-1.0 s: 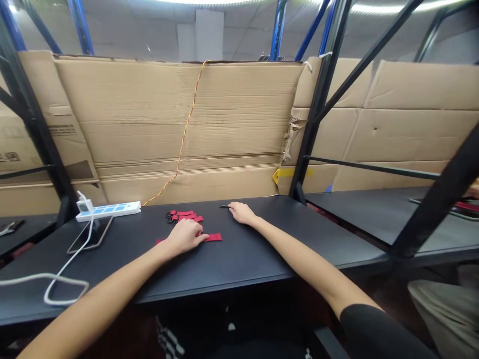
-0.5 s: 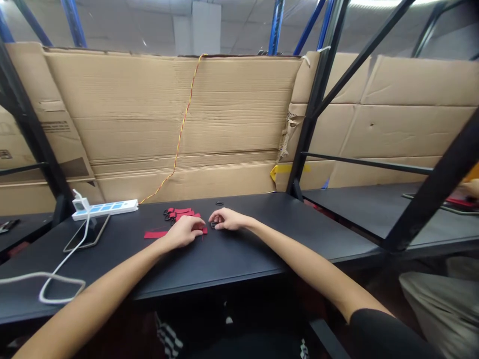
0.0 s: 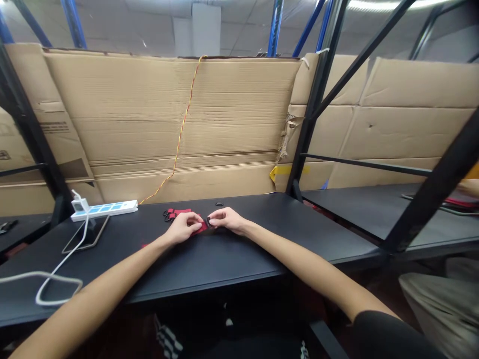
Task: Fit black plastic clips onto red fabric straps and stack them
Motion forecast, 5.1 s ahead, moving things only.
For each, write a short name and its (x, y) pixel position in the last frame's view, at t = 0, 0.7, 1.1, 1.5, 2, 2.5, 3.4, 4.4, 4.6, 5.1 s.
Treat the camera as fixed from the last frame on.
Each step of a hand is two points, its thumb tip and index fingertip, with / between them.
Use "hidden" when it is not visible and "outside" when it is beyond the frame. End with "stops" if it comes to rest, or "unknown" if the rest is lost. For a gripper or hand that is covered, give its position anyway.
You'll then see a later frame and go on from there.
red fabric strap: (196, 230) (206, 227) (204, 225) (204, 225) (198, 222) (202, 220) (222, 232) (204, 235) (207, 237) (206, 232)
black plastic clip: (209, 222) (208, 224) (207, 222) (206, 221) (205, 219) (209, 217) (237, 227) hidden hidden hidden
black plastic clip: (219, 205) (219, 205) (219, 205) (219, 205) (219, 205) (219, 205) (219, 205) (201, 229) (201, 227) (199, 223)
left hand: (204, 227)/(203, 226) (208, 226)/(207, 224) (205, 219)/(206, 221) (205, 221)/(205, 222) (210, 229)/(208, 218) (209, 224)/(209, 215) (211, 234)/(215, 234) (200, 230)/(205, 230) (201, 233)/(205, 229) (201, 227)/(201, 223)

